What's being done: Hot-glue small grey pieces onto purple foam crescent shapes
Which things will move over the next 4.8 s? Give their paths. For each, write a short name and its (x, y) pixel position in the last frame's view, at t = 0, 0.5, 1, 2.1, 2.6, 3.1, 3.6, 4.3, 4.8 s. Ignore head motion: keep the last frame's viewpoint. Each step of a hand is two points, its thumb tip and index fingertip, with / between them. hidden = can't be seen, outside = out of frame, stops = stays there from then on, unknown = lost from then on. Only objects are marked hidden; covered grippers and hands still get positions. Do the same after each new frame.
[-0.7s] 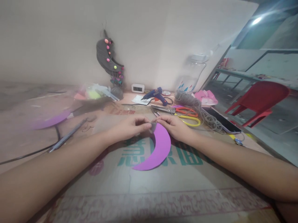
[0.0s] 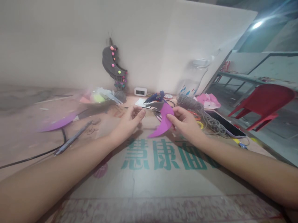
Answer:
purple foam crescent with grey tip: (165, 121) (163, 125) (157, 120) (159, 106) (164, 112) (164, 113) (159, 114) stops
dark blue hot glue gun: (157, 97) (157, 97) (157, 97) (157, 97) (157, 97) (161, 92) (178, 98) (172, 126) (170, 126)
left hand: (146, 111)/(144, 112) (149, 115)/(146, 119) (147, 113)/(145, 125) (144, 112)/(141, 120) (147, 116)/(141, 124) stops
right hand: (165, 116)/(167, 117) (164, 120)/(167, 121) (164, 125)/(159, 123) (165, 123)/(164, 126) unknown

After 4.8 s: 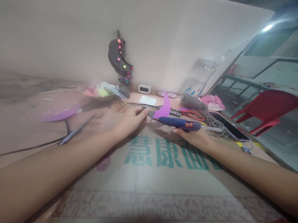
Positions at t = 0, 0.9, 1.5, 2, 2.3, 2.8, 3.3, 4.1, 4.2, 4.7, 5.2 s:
purple foam crescent with grey tip: (164, 111) (165, 111) (166, 110) (166, 109) (165, 110) (167, 113) (171, 113) (170, 112) (170, 111) (162, 105) (164, 107)
dark blue hot glue gun: (180, 124) (180, 123) (183, 121) (193, 114) (191, 114) (211, 93) (171, 77) (159, 87) stops
right hand: (172, 128)/(176, 128) (172, 128)/(178, 128) (172, 126)/(177, 126) (173, 126)/(174, 125) (174, 125)/(175, 124) (188, 110)/(186, 117) (164, 91)/(167, 96) (159, 96)/(162, 98) (158, 98)/(161, 100) (170, 103)/(165, 104) (152, 133)/(151, 136)

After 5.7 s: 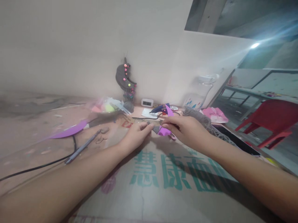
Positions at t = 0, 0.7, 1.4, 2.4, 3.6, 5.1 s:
purple foam crescent with grey tip: (166, 129) (173, 132) (181, 141) (179, 144) (180, 137) (176, 126)
left hand: (154, 125)/(148, 135) (155, 127)/(149, 137) (161, 133)/(153, 142) (161, 132)/(154, 141) (163, 143)/(159, 147) (161, 138)/(159, 138)
right hand: (165, 124)/(164, 128) (186, 121)/(181, 121) (181, 115)/(181, 116) (167, 136)/(168, 139) (167, 132)/(167, 134) (184, 119)/(174, 124)

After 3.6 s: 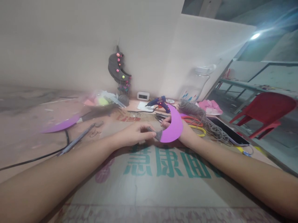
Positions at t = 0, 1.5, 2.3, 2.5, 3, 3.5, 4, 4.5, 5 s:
purple foam crescent with grey tip: (175, 129) (171, 118) (167, 133) (170, 138) (169, 140) (171, 139) (172, 138) (175, 136) (169, 114)
left hand: (157, 135)/(154, 139) (155, 130)/(154, 131) (150, 117)/(146, 126) (153, 121)/(145, 131) (153, 122)/(145, 131) (154, 123)/(146, 132) (156, 125)/(147, 133) (155, 125)/(147, 134) (155, 128)/(153, 128)
right hand: (161, 124)/(162, 126) (178, 111)/(168, 116) (163, 129)/(161, 118) (161, 129)/(161, 119) (159, 129)/(160, 132) (160, 126)/(161, 130) (160, 125)/(162, 129) (161, 126)/(159, 124) (164, 120)/(166, 129)

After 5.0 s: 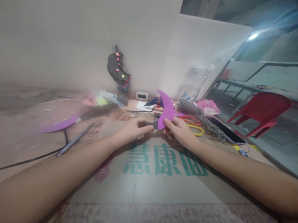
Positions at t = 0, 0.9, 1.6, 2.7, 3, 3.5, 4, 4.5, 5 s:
purple foam crescent with grey tip: (168, 113) (169, 112) (169, 120) (171, 132) (172, 135) (165, 113) (168, 115) (171, 111) (168, 117)
left hand: (154, 127)/(152, 127) (154, 123)/(151, 128) (150, 118)/(145, 127) (151, 123)/(146, 130) (153, 125)/(147, 132) (146, 115)/(144, 122) (153, 120)/(152, 123) (154, 124)/(150, 130) (150, 119)/(146, 126)
right hand: (163, 119)/(164, 127) (165, 117)/(165, 128) (157, 134)/(155, 131) (161, 124)/(162, 128) (159, 124)/(162, 129) (167, 122)/(164, 119) (162, 120)/(166, 128) (167, 116)/(168, 127) (159, 130)/(158, 129)

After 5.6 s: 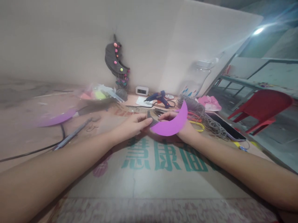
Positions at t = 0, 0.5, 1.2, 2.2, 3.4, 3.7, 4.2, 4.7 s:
purple foam crescent with grey tip: (173, 126) (172, 127) (173, 129) (169, 116) (168, 115) (169, 114) (170, 113) (167, 111)
left hand: (155, 119)/(147, 127) (155, 120)/(147, 128) (156, 122)/(148, 129) (151, 116)/(147, 121) (156, 125)/(159, 125) (149, 113)/(148, 121) (156, 127)/(153, 128) (155, 124)/(153, 126)
right hand: (162, 121)/(160, 119) (161, 120)/(164, 123) (160, 119)/(160, 124) (165, 114)/(168, 118) (167, 113)/(164, 116) (167, 112)/(164, 116) (168, 112)/(166, 117) (161, 119)/(163, 124)

